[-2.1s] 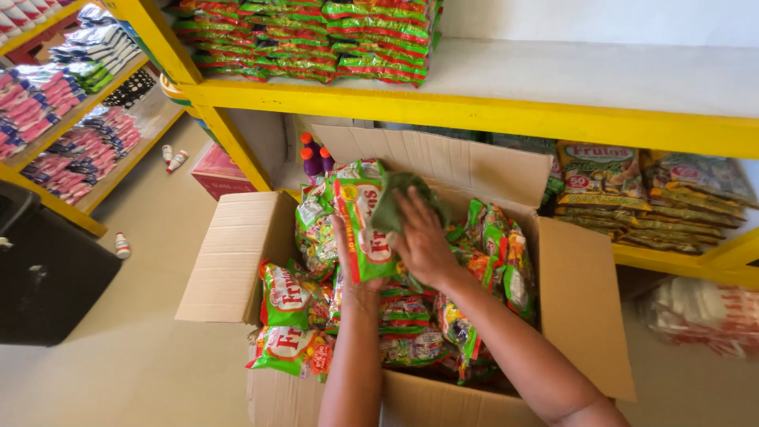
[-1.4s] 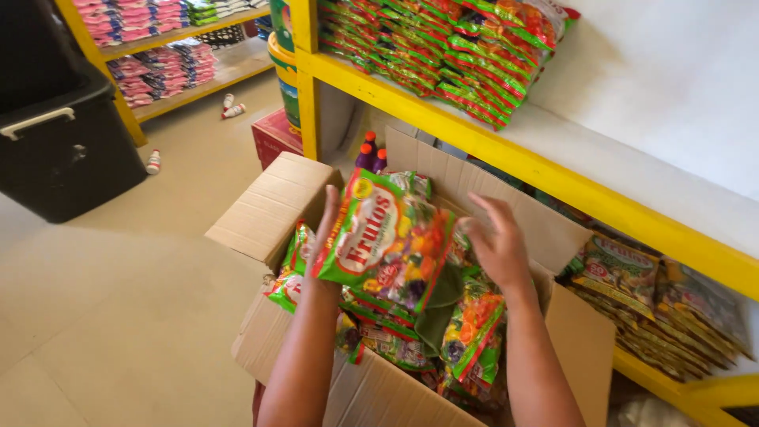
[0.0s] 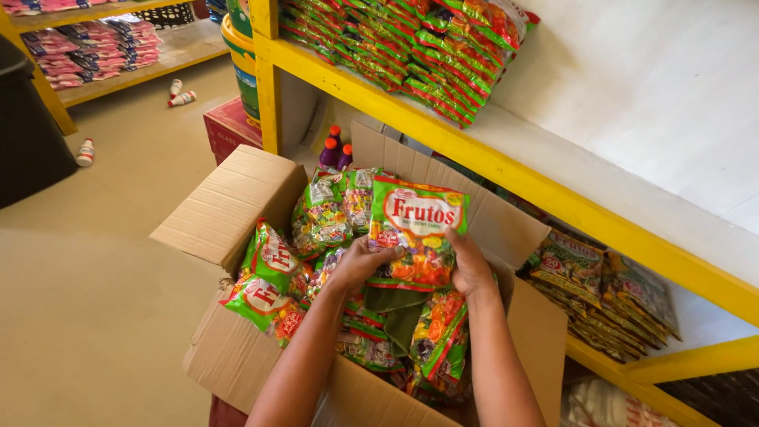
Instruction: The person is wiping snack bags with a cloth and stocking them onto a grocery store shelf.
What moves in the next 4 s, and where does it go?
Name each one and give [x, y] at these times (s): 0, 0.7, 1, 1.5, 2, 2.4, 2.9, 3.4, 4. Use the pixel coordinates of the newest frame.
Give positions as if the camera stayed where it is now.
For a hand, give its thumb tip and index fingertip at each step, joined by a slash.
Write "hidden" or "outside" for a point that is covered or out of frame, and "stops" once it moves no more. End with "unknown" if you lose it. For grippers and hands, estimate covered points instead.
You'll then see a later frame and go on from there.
green Frutos candy bag: [416, 232] [421, 237] [428, 212] [422, 221] [422, 208] [424, 217] [415, 215] [429, 229] [391, 240]
left hand: [400, 250]/[400, 243] [405, 250]/[407, 248] [402, 241]/[399, 226] [399, 240]/[390, 236] [403, 243]/[406, 231] [412, 248]/[409, 231] [394, 239]/[398, 237] [358, 229]/[402, 233] [373, 250]/[375, 243]
right hand: [447, 229]/[439, 215] [437, 240]/[440, 225] [443, 233]/[449, 215] [463, 223]/[461, 211] [427, 235]/[431, 220] [433, 231]/[437, 219] [427, 236]/[434, 218] [448, 227]/[452, 208] [412, 257]/[410, 230]

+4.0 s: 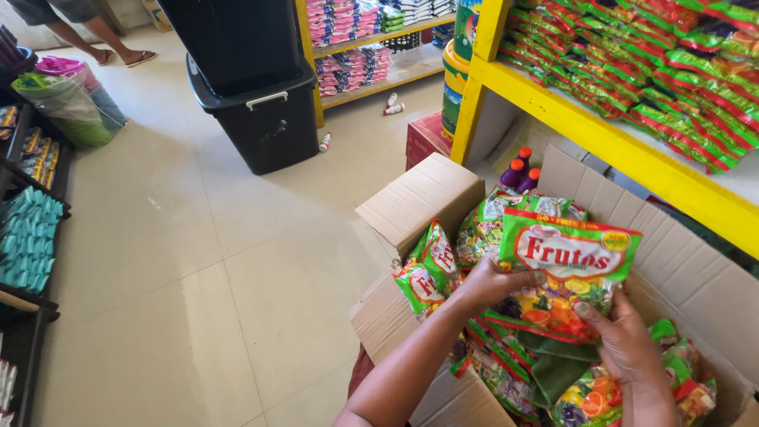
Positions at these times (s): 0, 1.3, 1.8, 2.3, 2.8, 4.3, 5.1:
green Frutos candy bag: [562, 275] [577, 305] [597, 308] [584, 283] [597, 270] outside outside
left hand: [538, 277]/[542, 271] [549, 286]/[556, 274] [528, 257]/[530, 240] [537, 268]/[537, 265] [574, 271]/[578, 264] outside outside
right hand: [584, 302]/[590, 272] [603, 298]/[602, 284] [631, 307]/[633, 292] [631, 285]/[626, 272] [645, 283]/[638, 263] outside outside

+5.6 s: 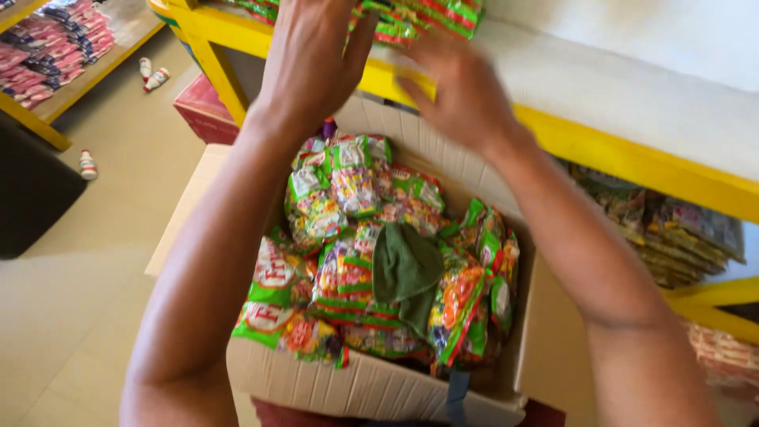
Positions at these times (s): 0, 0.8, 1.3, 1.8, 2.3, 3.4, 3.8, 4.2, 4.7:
dark green cloth: [407, 273] [504, 212] [539, 230] [477, 305] [468, 301] [424, 259] [365, 231] [372, 226] [391, 253]
green Frutos candy bag: [459, 305] [459, 305] [421, 274] [406, 251] [403, 255] [363, 260] [376, 271] [372, 267] [362, 258]
left hand: [364, 22]/outside [437, 279]/[429, 265] [418, 280]/[414, 248] [355, 258]/[344, 228] [348, 241]/[359, 263] [325, 228]/[356, 212] [329, 230]/[349, 211] [325, 237]/[348, 219] [326, 236]/[346, 220]
right hand: [400, 81]/[402, 59] [524, 201]/[510, 186] [574, 210]/[545, 197] [461, 230]/[442, 225] [459, 224]/[450, 228] [446, 237]/[420, 196] [335, 259]/[328, 226] [348, 243]/[346, 210] [367, 290]/[362, 252]

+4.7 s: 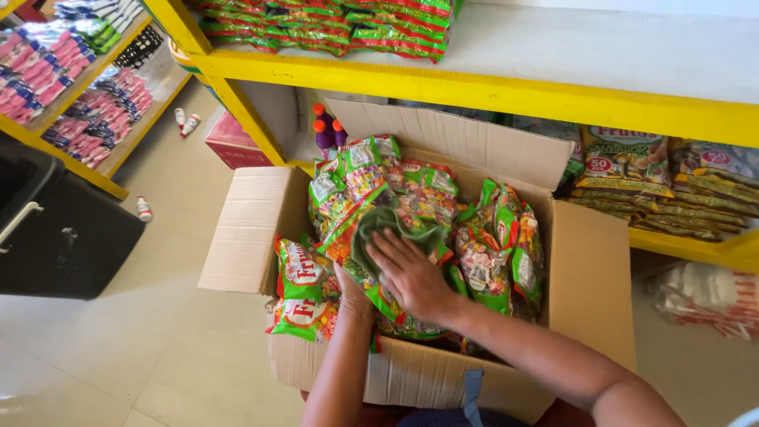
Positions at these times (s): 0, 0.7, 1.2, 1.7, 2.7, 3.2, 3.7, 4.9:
dark green cloth: [393, 238] [409, 248] [385, 249] [458, 255] [362, 228] [387, 205] [420, 200] [363, 273]
green Frutos candy bag: [375, 255] [371, 258] [369, 244] [392, 257] [380, 267] [384, 252] [391, 254] [379, 246]
left hand: [338, 238]/[354, 222] [328, 243]/[356, 220] [323, 244]/[352, 222] [347, 237]/[375, 223] [323, 243]/[355, 218] [325, 238]/[359, 219] [330, 235]/[371, 217] [329, 237]/[362, 217]
right hand: [380, 280]/[369, 244] [397, 290]/[388, 256] [389, 278]/[375, 250] [410, 218]/[414, 194] [359, 279]/[345, 239] [393, 224]/[390, 209] [419, 211]/[416, 199] [373, 309]/[351, 289]

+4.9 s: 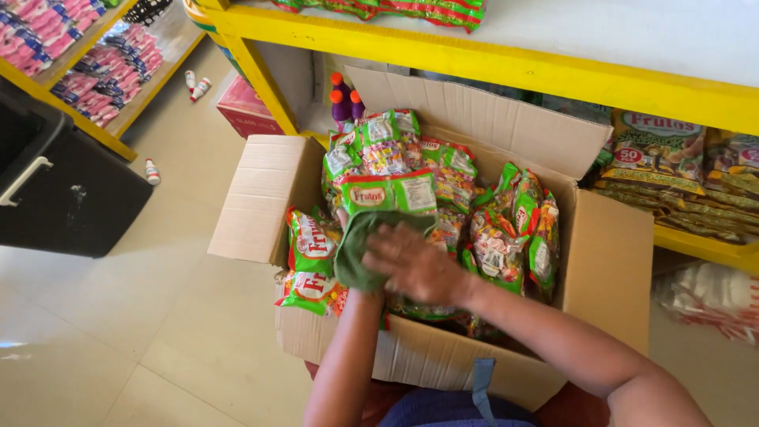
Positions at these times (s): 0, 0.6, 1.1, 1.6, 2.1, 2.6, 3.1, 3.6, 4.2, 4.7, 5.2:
dark green cloth: [376, 247] [427, 171] [416, 174] [381, 172] [359, 202] [363, 197] [366, 224] [375, 198] [360, 224] [428, 194] [361, 241]
green Frutos candy bag: [391, 219] [386, 225] [401, 237] [395, 236] [356, 256] [382, 230] [400, 250] [413, 248] [409, 238] [404, 261] [412, 269]
left hand: [339, 207]/[374, 188] [343, 211]/[379, 194] [331, 203]/[388, 192] [359, 200]/[388, 189] [317, 219]/[358, 181] [357, 195]/[390, 188] [348, 183]/[385, 164] [342, 200]/[392, 173] [337, 205]/[387, 181] [336, 202]/[391, 173] [363, 198]/[414, 185]
right hand: [384, 285]/[362, 263] [427, 186]/[436, 154] [414, 167]/[413, 145] [387, 197]/[385, 162] [361, 225]/[352, 187] [379, 211]/[369, 174] [377, 254]/[358, 223] [389, 227]/[371, 198] [380, 254]/[367, 219] [433, 197]/[429, 174] [391, 220]/[364, 219]

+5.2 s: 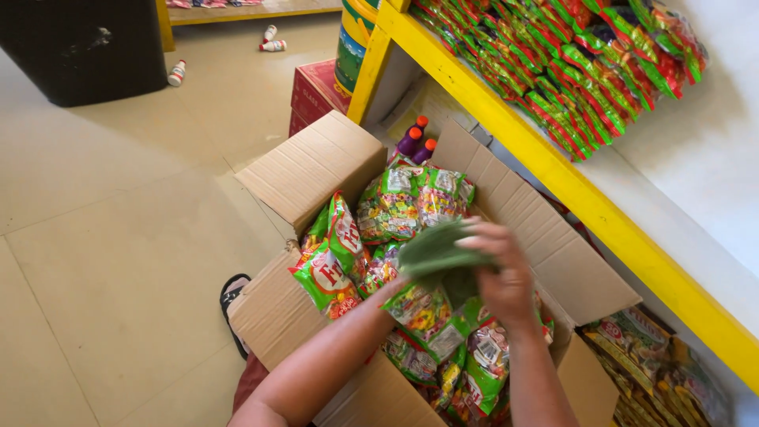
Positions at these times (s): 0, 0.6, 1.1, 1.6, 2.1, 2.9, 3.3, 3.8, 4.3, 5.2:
dark green cloth: [442, 256] [453, 234] [435, 244] [458, 228] [509, 269] [442, 241] [449, 243] [413, 254] [473, 227] [461, 230]
green Frutos candy bag: [435, 308] [428, 260] [409, 270] [421, 264] [463, 271] [411, 259] [414, 251] [466, 245] [442, 290] [426, 291]
left hand: [436, 227]/[478, 244] [405, 217]/[450, 223] [399, 217]/[440, 221] [396, 211]/[452, 218] [411, 213]/[457, 224] [404, 225]/[443, 224] [413, 215]/[459, 221] [408, 228]/[448, 220] [438, 231]/[472, 236] [421, 228]/[454, 231]
right hand: [475, 256]/[465, 241] [454, 252]/[465, 226] [430, 271]/[441, 239] [456, 254]/[470, 227] [509, 252]/[513, 241] [432, 283]/[433, 243] [437, 278]/[444, 240] [414, 287]/[408, 252] [471, 251]/[476, 221] [444, 256]/[451, 223]

